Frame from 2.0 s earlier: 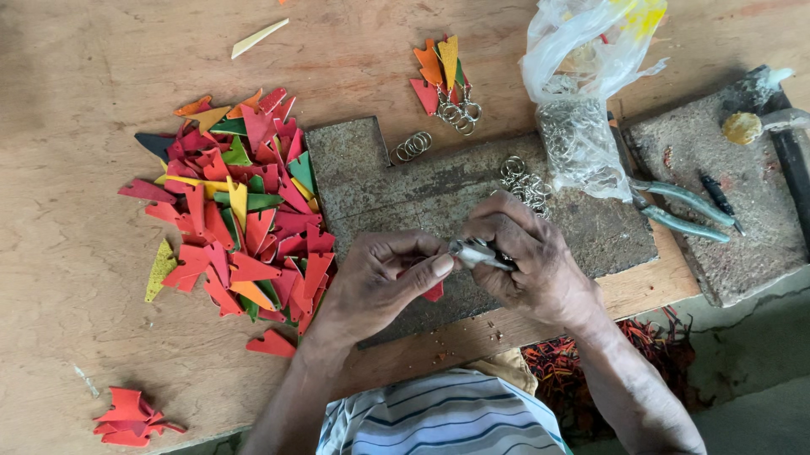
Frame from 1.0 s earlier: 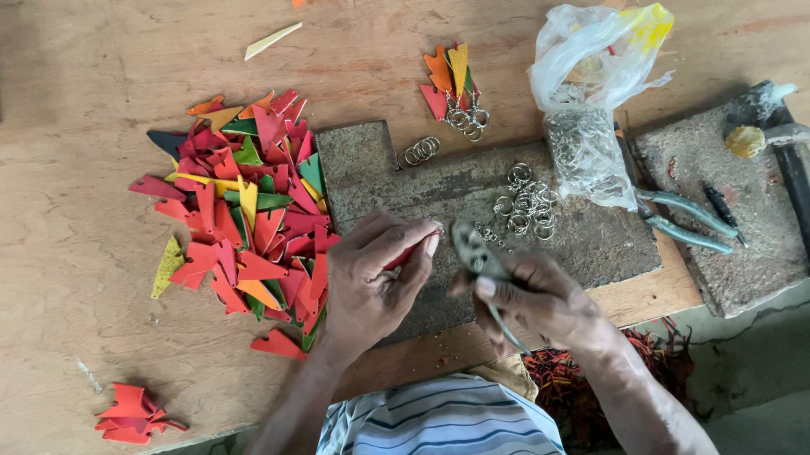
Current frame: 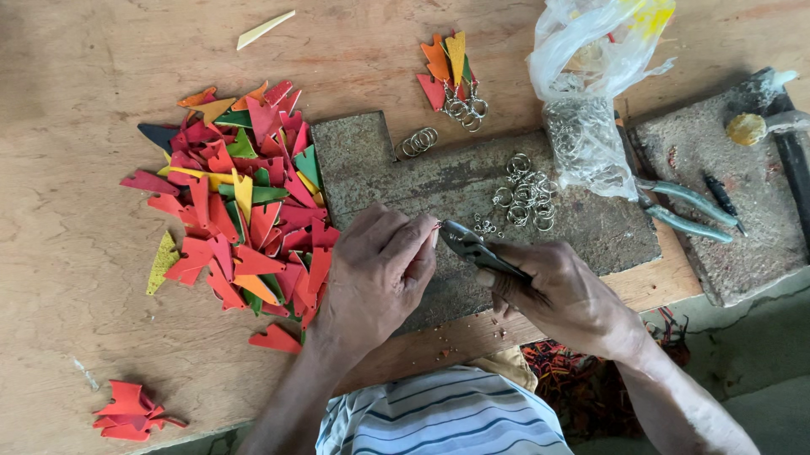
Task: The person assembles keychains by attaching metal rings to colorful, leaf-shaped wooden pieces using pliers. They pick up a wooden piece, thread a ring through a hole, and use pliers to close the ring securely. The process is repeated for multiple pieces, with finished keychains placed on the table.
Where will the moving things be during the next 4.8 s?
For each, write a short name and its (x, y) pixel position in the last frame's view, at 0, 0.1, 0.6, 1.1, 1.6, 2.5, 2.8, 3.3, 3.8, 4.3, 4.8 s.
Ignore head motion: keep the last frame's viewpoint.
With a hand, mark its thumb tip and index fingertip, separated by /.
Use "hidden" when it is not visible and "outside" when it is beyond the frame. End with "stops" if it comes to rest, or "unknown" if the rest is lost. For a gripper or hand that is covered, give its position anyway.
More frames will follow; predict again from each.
metal slip-joint pliers: (476, 250) (475, 250) (472, 246) (462, 239) (475, 254) (476, 251) (475, 250) (466, 242) (464, 238) (494, 216) (486, 209)
red leaf-shaped keychain piece: hidden hidden hidden (405, 253) (393, 247) (430, 240) (421, 250) (406, 265) (408, 265) (403, 254) hidden
left hand: (433, 237)/(435, 219) (432, 240)/(433, 220) (430, 239)/(431, 220) (423, 236)/(422, 230) (423, 233)/(428, 216) (432, 242)/(433, 218) (430, 243)/(432, 222) (428, 244)/(428, 225) (430, 253)/(428, 238) (425, 234)/(425, 215) (441, 246)/(445, 220)
right hand: (486, 281)/(474, 273) (486, 282)/(477, 273) (474, 272)/(469, 257) (486, 240)/(485, 237) (477, 284)/(455, 276) (473, 277)/(470, 258) (474, 272)/(471, 242) (467, 262)/(462, 229) (486, 240)/(477, 227) (484, 245)/(472, 234) (461, 243)/(458, 233)

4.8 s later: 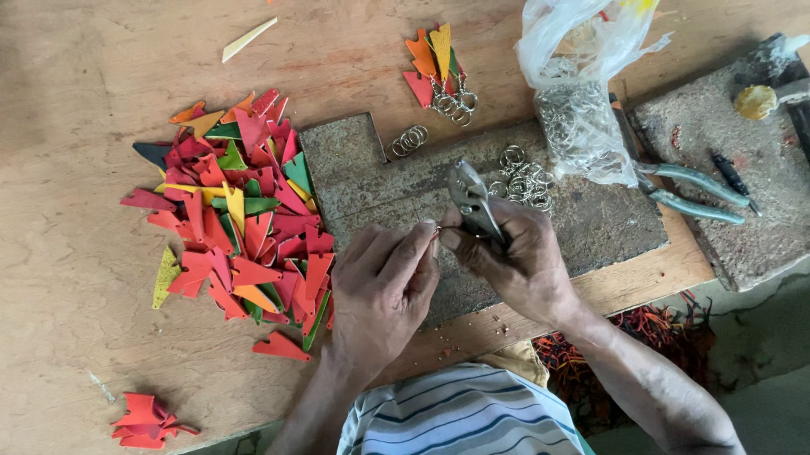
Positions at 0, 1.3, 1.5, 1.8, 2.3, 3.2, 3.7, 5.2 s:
metal slip-joint pliers: (476, 205) (467, 203) (467, 203) (468, 207) (499, 224) (485, 208) (482, 207) (476, 246)
red leaf-shaped keychain piece: hidden hidden hidden hidden (438, 267) hidden hidden (456, 275)
left hand: (431, 245)/(431, 220) (434, 255)/(429, 236) (434, 249)/(427, 246) (438, 267)/(434, 248) (440, 268)/(433, 254) (444, 275)/(440, 253) (448, 263)/(437, 245) (454, 287)/(444, 263)
right hand: (452, 241)/(449, 231) (463, 252)/(452, 237) (453, 256)/(454, 239) (459, 256)/(456, 238) (487, 212)/(477, 187) (473, 261)/(467, 247) (468, 258)/(471, 249) (434, 229)/(453, 211)

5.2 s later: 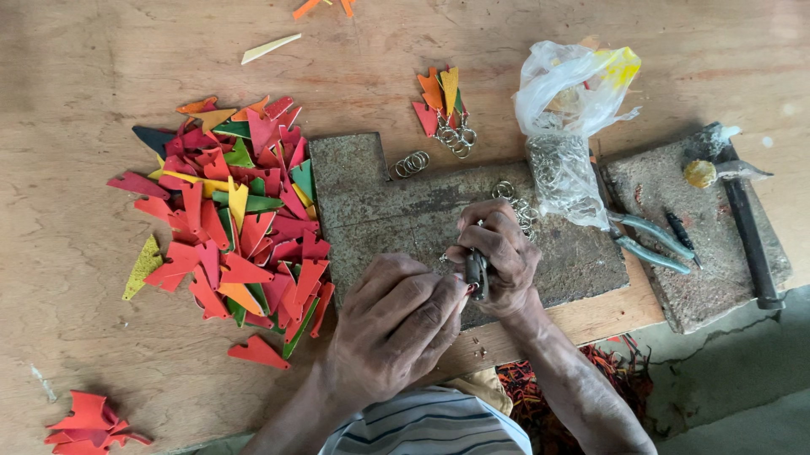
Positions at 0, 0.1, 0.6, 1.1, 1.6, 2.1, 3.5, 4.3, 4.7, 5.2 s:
metal slip-joint pliers: (476, 270) (477, 270) (477, 272) (486, 224) (473, 214) (444, 211) (455, 250) (455, 278) (434, 274) (415, 268)
red leaf-shaped keychain piece: (467, 292) (468, 292) (466, 293) (423, 287) (417, 273) (408, 264) (392, 269) (396, 294) (383, 280) (365, 260)
left hand: (461, 304)/(460, 278) (461, 305)/(460, 279) (461, 304)/(458, 280) (421, 262)/(438, 269) (409, 250)/(424, 256) (435, 256)/(428, 238) (415, 259)/(413, 245) (414, 285)/(409, 282) (388, 268)/(386, 248) (387, 258)/(380, 237)
right hand: (438, 251)/(458, 236) (438, 253)/(459, 238) (441, 248)/(460, 238) (465, 237)/(454, 232) (445, 247)/(443, 233) (436, 241)/(435, 247) (487, 272)/(462, 234) (473, 275)/(478, 271) (455, 287)/(465, 281) (413, 295)/(428, 271)

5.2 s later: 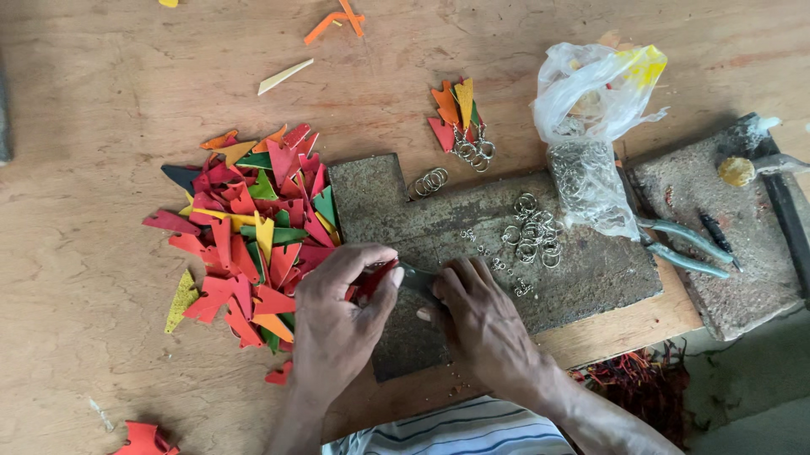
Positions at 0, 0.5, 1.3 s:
metal slip-joint pliers: (424, 283) (447, 302) (429, 286)
red leaf-shaped keychain piece: (372, 281) (410, 270) (531, 140)
left hand: (393, 276)/(385, 256) (432, 266)/(426, 263) (460, 288)/(467, 269)
right hand: (423, 309)/(436, 285) (425, 306)/(432, 270) (530, 143)/(535, 131)

